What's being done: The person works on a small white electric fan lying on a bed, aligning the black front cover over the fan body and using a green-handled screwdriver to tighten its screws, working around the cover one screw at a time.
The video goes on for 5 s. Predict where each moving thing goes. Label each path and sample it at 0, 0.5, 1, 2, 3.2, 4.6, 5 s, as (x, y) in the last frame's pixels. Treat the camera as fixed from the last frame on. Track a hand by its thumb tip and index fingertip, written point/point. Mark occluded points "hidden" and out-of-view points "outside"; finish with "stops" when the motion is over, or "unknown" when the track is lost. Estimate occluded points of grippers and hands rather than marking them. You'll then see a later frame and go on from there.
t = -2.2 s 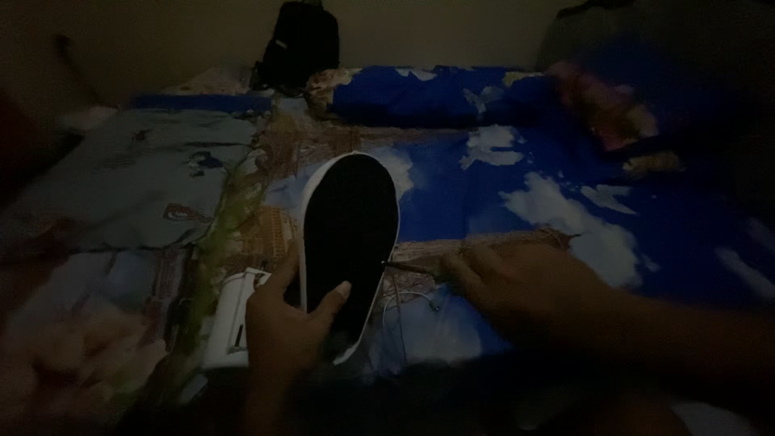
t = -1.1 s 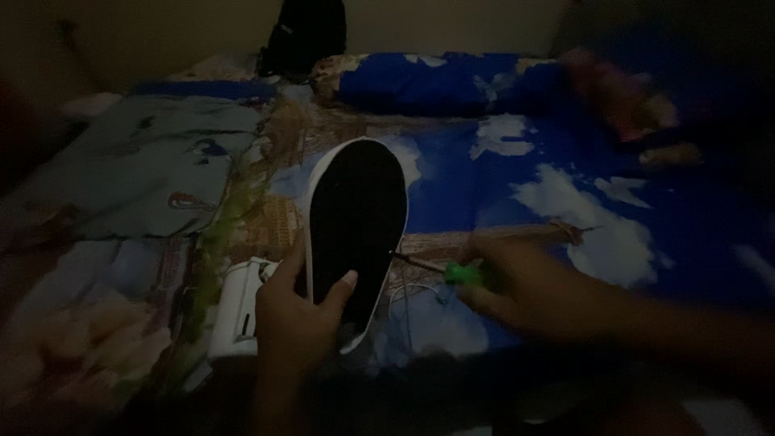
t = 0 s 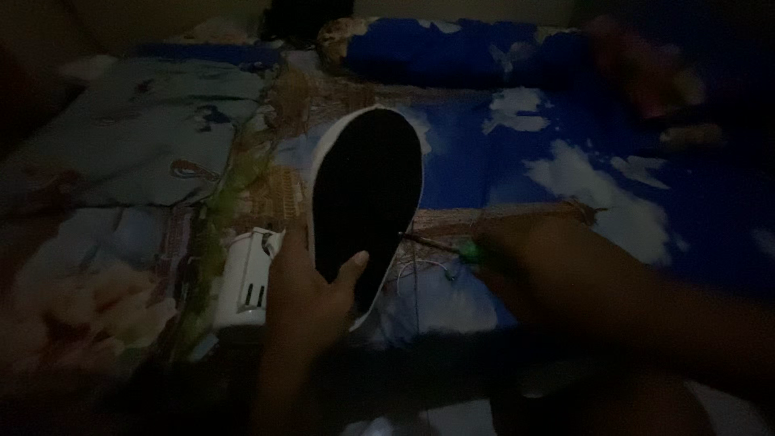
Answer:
small white fan with black cover: (361, 216) (363, 221) (358, 203) (347, 199) (352, 205) (339, 184) (344, 199)
green-handled screwdriver: (467, 252) (453, 188) (439, 187) (489, 227) (540, 228) stops
small metal screw: hidden hidden hidden hidden hidden (318, 204) (354, 211)
left hand: (366, 256)/(329, 222) (362, 243)/(320, 231) (359, 222)/(321, 198) (351, 214)/(320, 207) (355, 226)/(323, 210) (342, 221)/(313, 176) (355, 215)/(330, 181)
right hand: (493, 289)/(489, 264) (419, 221)/(435, 216) (389, 213)/(405, 213) (483, 243)/(482, 234) (467, 218)/(475, 214) (329, 205)/(328, 195) (359, 221)/(361, 203)

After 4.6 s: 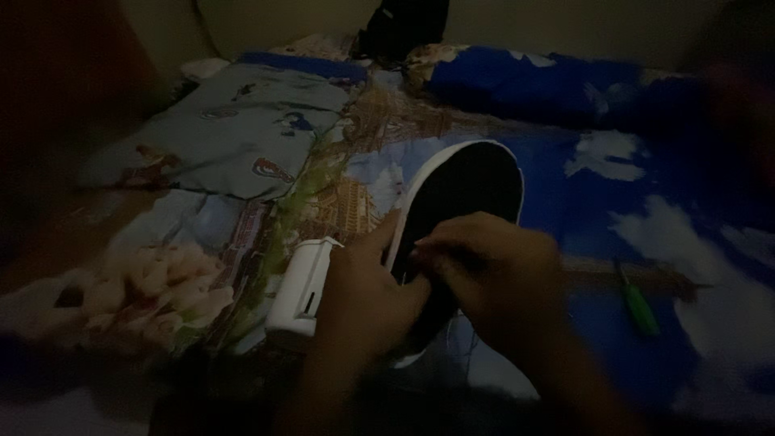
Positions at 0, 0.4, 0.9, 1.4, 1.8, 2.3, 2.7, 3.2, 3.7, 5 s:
small white fan with black cover: (436, 230) (440, 247) (434, 252) (442, 249) (444, 255) (445, 255) (444, 258) (448, 259) (446, 262) (440, 253)
small metal screw: (415, 251) (450, 265) (466, 260) (481, 255) (492, 251) (457, 245) (474, 249) (463, 271) (464, 280) (425, 255)
left hand: (434, 272)/(408, 215) (451, 269)/(426, 224) (430, 277)/(420, 216) (418, 272)/(419, 220) (456, 274)/(431, 230) (462, 261)/(423, 234) (459, 262)/(431, 247) (465, 272)/(429, 253) (461, 283)/(427, 250) (444, 281)/(433, 236)
right hand: (427, 254)/(427, 243) (455, 276)/(461, 257) (431, 285)/(405, 280) (433, 285)/(404, 263) (506, 261)/(502, 250) (468, 259)/(472, 246) (477, 269)/(484, 255) (468, 288)/(473, 276) (472, 293)/(476, 269) (432, 277)/(434, 257)

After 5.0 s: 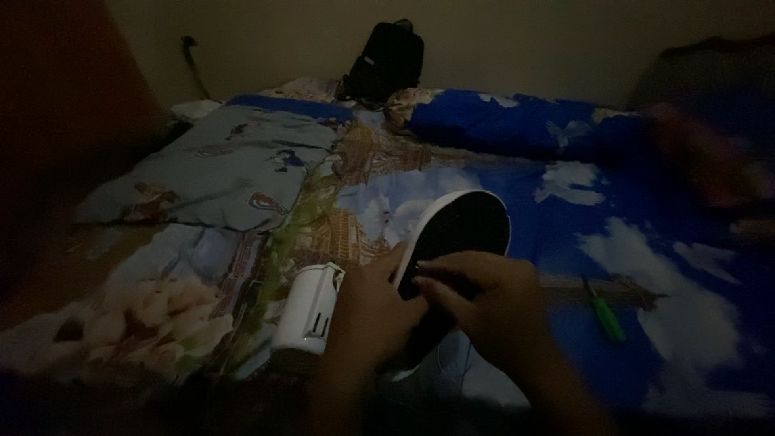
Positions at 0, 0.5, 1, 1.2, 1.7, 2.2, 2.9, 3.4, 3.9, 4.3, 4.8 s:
small white fan with black cover: (430, 266) (428, 270) (430, 274) (431, 274) (433, 275) (436, 274) (444, 270) (449, 274) stops
green-handled screwdriver: (603, 312) (603, 312) (603, 312) (603, 312) (603, 312) (603, 312) (603, 312) (605, 312) (612, 290) (526, 300) (515, 297)
small metal screw: (418, 268) (416, 272) hidden hidden hidden hidden hidden hidden hidden (439, 259) (442, 262)
left hand: (434, 288)/(423, 253) (438, 291)/(422, 262) (438, 299)/(427, 254) (440, 292)/(429, 257) (439, 282)/(433, 254) (429, 283)/(423, 243) (422, 274)/(416, 260) (430, 266)/(421, 251) stops
right hand: (425, 285)/(425, 269) (421, 286)/(421, 272) (419, 281)/(429, 269) (424, 281)/(430, 264) (425, 280)/(429, 265) (426, 278)/(435, 265) (440, 278)/(455, 271) (593, 323)/(616, 335) (626, 325)/(626, 317) (562, 342)/(547, 293) (553, 339)/(539, 292)

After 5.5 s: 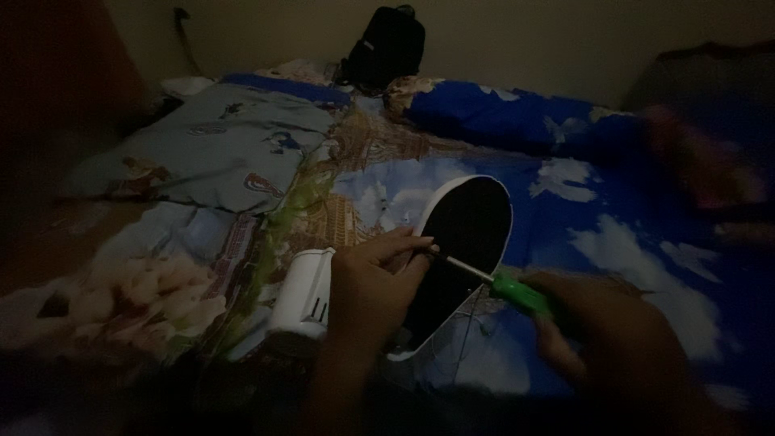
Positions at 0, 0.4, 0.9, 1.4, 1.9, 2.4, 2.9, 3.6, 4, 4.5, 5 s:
green-handled screwdriver: (505, 287) (508, 286) (504, 284) (499, 280) (507, 276) (510, 267) (499, 262) (498, 263) (505, 267) (496, 265) (492, 251)
left hand: (429, 255)/(426, 239) (430, 255)/(425, 238) (431, 254)/(426, 237) (433, 259)/(427, 239) (431, 254)/(427, 234) (428, 248)/(425, 229) (429, 249)/(428, 230) (436, 257)/(425, 215) (428, 249)/(426, 230) (424, 249)/(424, 229) (440, 260)/(430, 222)
right hand: (538, 327)/(527, 284) (543, 329)/(534, 284) (544, 339)/(526, 283) (536, 339)/(519, 288) (524, 321)/(518, 260) (530, 310)/(524, 252) (517, 307)/(511, 245) (518, 278)/(523, 285) (527, 309)/(510, 266) (499, 292)/(499, 253) (502, 245)/(521, 271)

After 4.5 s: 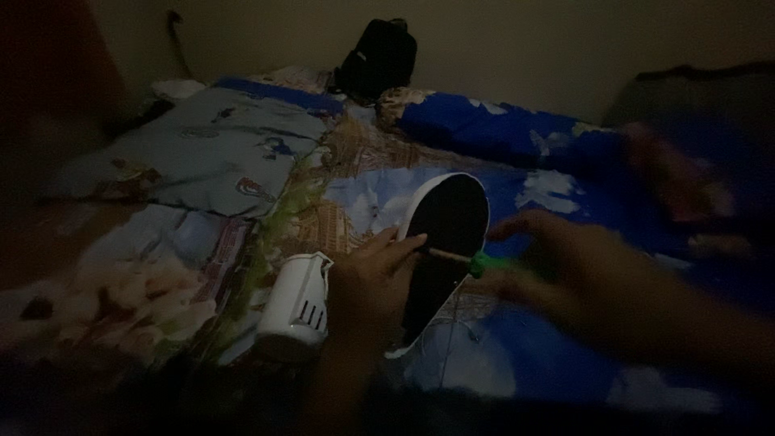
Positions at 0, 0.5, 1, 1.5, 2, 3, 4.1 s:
left hand: (417, 252)/(417, 233) (432, 263)/(423, 226) (427, 263)/(431, 238) (426, 260)/(431, 237) (431, 263)/(429, 227) (439, 271)/(415, 225) (429, 261)/(440, 238)
right hand: (488, 292)/(488, 257) (492, 248)/(509, 274) (517, 309)/(505, 271) (516, 313)/(493, 268) (550, 305)/(497, 258) (497, 277)/(518, 316) (520, 317)/(493, 265)

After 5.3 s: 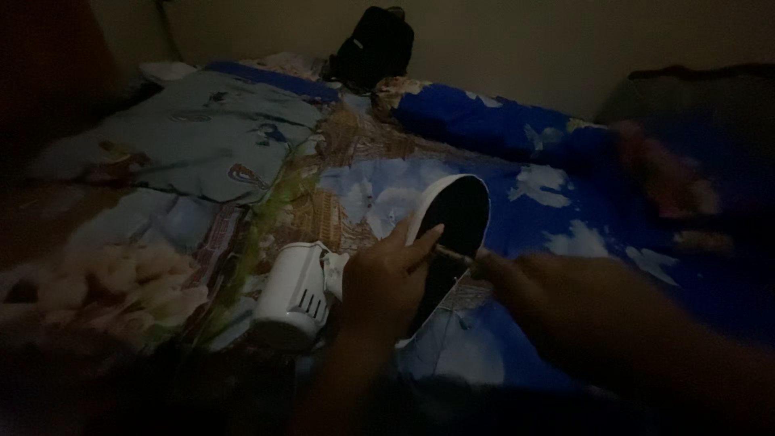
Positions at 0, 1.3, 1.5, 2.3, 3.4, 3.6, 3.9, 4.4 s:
small metal screw: hidden (423, 252) (419, 249) (411, 247) (416, 244) (415, 244) (411, 241) (422, 251)
left hand: (431, 251)/(440, 226) (438, 261)/(412, 251) (433, 260)/(413, 251) (428, 255)/(408, 237) (429, 255)/(402, 238) (431, 253)/(405, 238) (424, 251)/(399, 233) (439, 259)/(411, 248)
right hand: (518, 308)/(506, 277) (496, 297)/(502, 285) (500, 291)/(511, 311) (518, 319)/(497, 260) (488, 281)/(492, 285) (514, 316)/(491, 262) (497, 294)/(486, 267) (513, 323)/(503, 273)

